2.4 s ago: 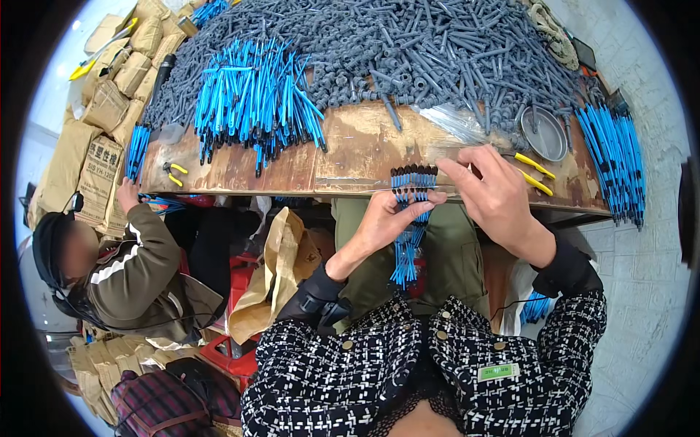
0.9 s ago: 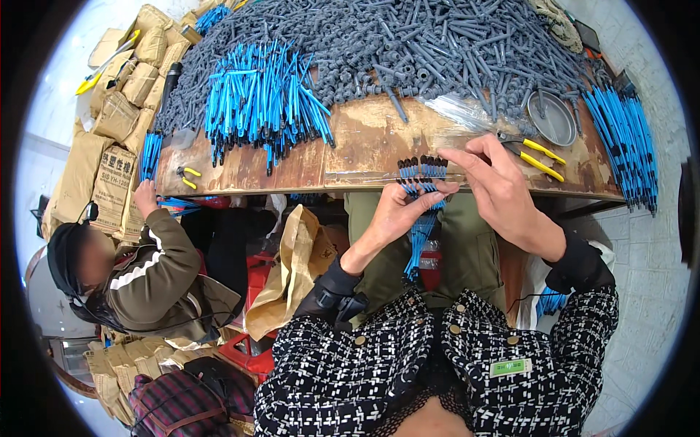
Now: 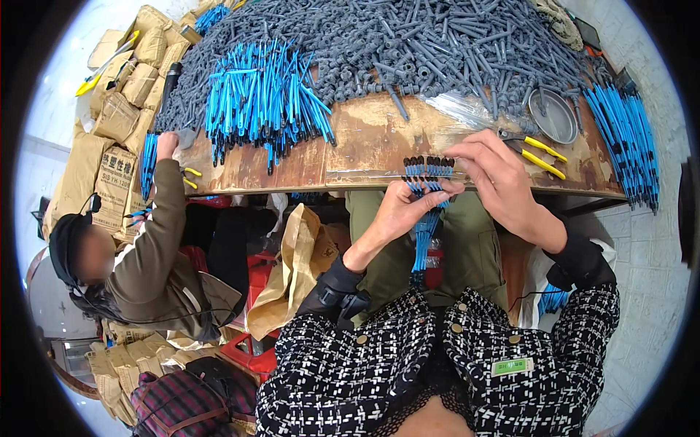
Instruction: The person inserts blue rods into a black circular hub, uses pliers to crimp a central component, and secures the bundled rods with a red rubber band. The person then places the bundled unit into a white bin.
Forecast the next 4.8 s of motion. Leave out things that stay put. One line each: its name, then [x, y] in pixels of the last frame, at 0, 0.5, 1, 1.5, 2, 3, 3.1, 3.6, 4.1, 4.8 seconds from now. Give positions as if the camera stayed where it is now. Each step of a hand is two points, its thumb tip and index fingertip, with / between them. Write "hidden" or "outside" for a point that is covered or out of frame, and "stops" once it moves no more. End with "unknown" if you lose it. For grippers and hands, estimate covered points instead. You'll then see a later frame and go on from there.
right hand: [469, 167]/[454, 152] [464, 178]/[450, 152] [474, 167]/[455, 152] [495, 165]/[485, 148] [507, 167]/[492, 148] [499, 166]/[488, 144] [499, 173]/[489, 150] [497, 182]/[491, 159] [496, 180]/[487, 161] [494, 174]/[479, 159]

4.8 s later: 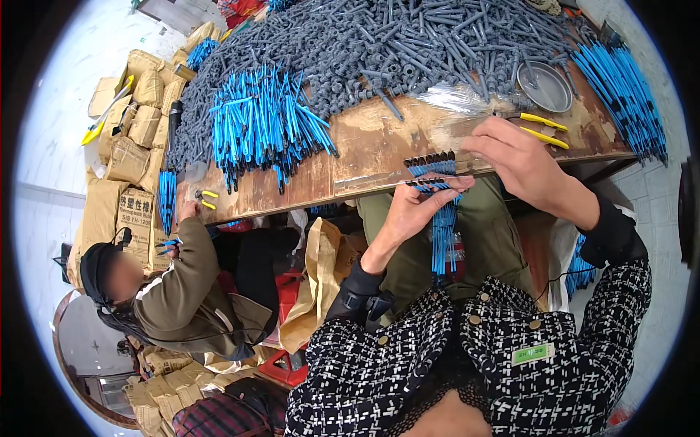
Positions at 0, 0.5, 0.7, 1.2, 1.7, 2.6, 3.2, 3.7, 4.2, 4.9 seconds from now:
bundle of blue rods with black tips: [441, 211] [444, 221] [444, 206] [452, 239] [438, 209] stops
left hand: [454, 192]/[464, 183] [458, 192]/[465, 176] [475, 192]/[477, 137] [474, 245]/[498, 221] [454, 192]/[461, 179] [442, 193]/[430, 152] [421, 203]/[452, 162] [439, 206]/[452, 160] [438, 208]/[448, 160] [431, 202]/[449, 159]
right hand: [489, 157]/[470, 145] [495, 90]/[471, 80] [475, 116]/[434, 136] [488, 171]/[426, 180] [489, 186]/[479, 174] [416, 180]/[410, 172] [468, 129]/[465, 122] [463, 121]/[460, 109] [467, 137]/[452, 127] [465, 135]/[446, 123]

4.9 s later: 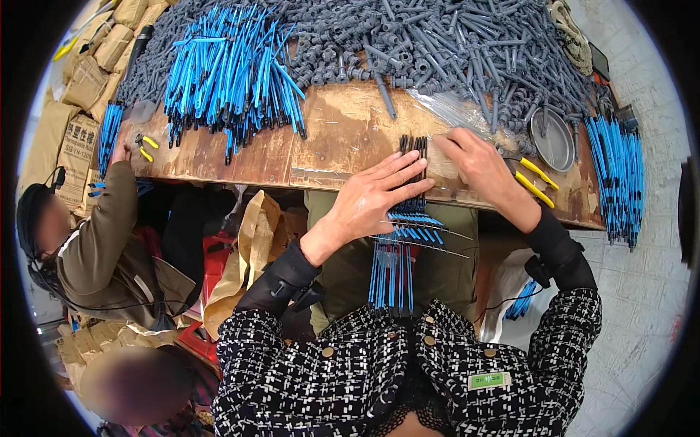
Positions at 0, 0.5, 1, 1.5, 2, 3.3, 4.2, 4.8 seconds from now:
bundle of blue rods with black tips: [400, 227] [401, 227] [402, 227] [403, 228] [403, 235] [427, 220] [421, 217] [419, 214]
left hand: [397, 218]/[433, 179] [395, 220]/[437, 176] [388, 214]/[445, 175] [391, 213]/[445, 177] [413, 216]/[439, 176] [354, 84]/[358, 66] [396, 149]/[402, 128] [388, 153]/[391, 131]
right hand: [456, 157]/[441, 138] [449, 155]/[435, 139] [433, 150]/[424, 136] [443, 153]/[431, 136] [401, 229]/[397, 195] [422, 202]/[410, 190] [413, 208]/[404, 177] [410, 196]/[399, 188]

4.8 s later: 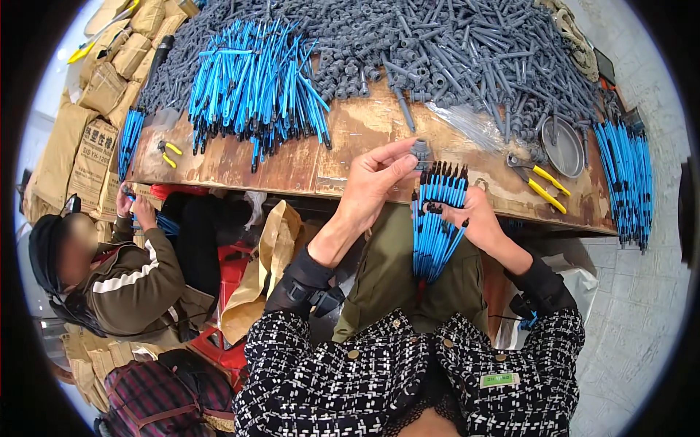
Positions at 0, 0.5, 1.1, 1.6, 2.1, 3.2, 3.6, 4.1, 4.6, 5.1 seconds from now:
bundle of blue rods with black tips: [439, 221] [437, 219] [436, 219] [436, 219] [433, 223] [440, 248] [437, 257] [440, 262] [433, 276] [426, 282]
dark gray notched plastic hub: [420, 154] [419, 154] [421, 152] [422, 151] [424, 154] [435, 186] [432, 203] [441, 198] [422, 217] [429, 230]
left hand: [410, 162]/[412, 142] [419, 179]/[411, 139] [428, 172]/[417, 138] [425, 166]/[418, 138] [423, 166]/[416, 140] [423, 194]/[431, 168] [422, 210]/[438, 180] [422, 209]/[423, 188] [425, 230]/[414, 213] [423, 244]/[433, 230]
right hand: [431, 203]/[420, 196] [429, 202]/[419, 197] [427, 201]/[418, 201] [423, 206]/[420, 196] [441, 207]/[434, 191] [450, 224]/[439, 224] [446, 239]/[433, 234] [447, 246]/[437, 237] [431, 261]/[428, 252] [429, 269]/[420, 266]

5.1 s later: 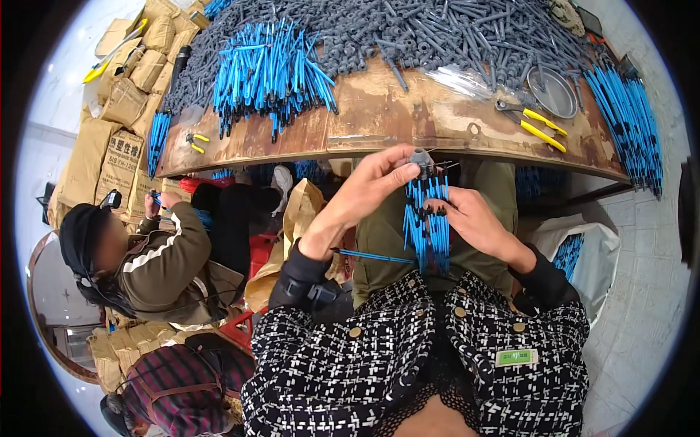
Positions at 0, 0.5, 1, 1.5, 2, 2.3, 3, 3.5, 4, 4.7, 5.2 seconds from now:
bundle of blue rods with black tips: [428, 216] [424, 228] [408, 233] [374, 259] [384, 255] [389, 261] [410, 252] [416, 241] [420, 254] [412, 245] [409, 245]
dark gray notched plastic hub: [421, 162] [406, 175] [382, 192] [329, 236] [347, 226] [354, 233] [397, 220] [409, 207] [416, 222] [410, 205] [408, 203]
yellow-handled pliers: [534, 122] [534, 122] [534, 122] [534, 122] [534, 122] [534, 122] [528, 121] [471, 193] [459, 198] [461, 190] [455, 201]
left hand: [415, 172]/[428, 165] [414, 183]/[419, 170] [382, 198]/[396, 182] [343, 235]/[342, 227] [372, 235]/[369, 221] [380, 232]/[373, 228] [422, 227]/[416, 220] [428, 216]/[421, 211] [433, 236]/[426, 225] [427, 213]/[417, 208] [427, 217]/[416, 209]
right hand: [430, 205]/[422, 206] [429, 215]/[424, 206] [413, 224]/[410, 224] [375, 250]/[372, 243] [390, 246]/[381, 236] [395, 251]/[398, 244] [529, 130]/[538, 115] [476, 193]/[454, 157] [471, 187]/[435, 164] [479, 184]/[445, 152] [478, 199]/[447, 171]

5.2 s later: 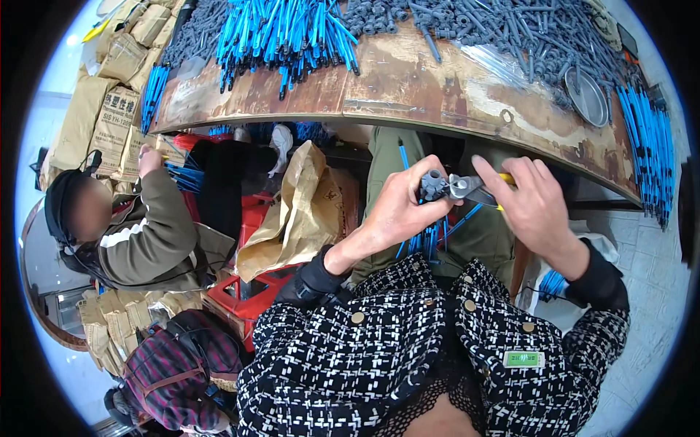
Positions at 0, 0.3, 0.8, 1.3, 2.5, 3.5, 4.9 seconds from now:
dark gray notched plastic hub: [433, 184] [437, 206] [435, 210] [427, 187] [415, 192] [432, 208] [427, 203]
yellow-handled pliers: [485, 190] [493, 234] [485, 239] [486, 200] [488, 224] [489, 234] [474, 231]
left hand: [452, 202]/[442, 192] [450, 231]/[453, 206] [456, 244]/[464, 204] [460, 222]/[457, 178] [448, 209]/[440, 194] [456, 252]/[468, 211] [454, 241]/[459, 204]
right hand: [507, 192]/[483, 157] [485, 258]/[484, 220] [486, 276]/[488, 246] [491, 238]/[501, 196] [489, 245]/[484, 227] [494, 270]/[492, 246] [472, 250]/[482, 247]

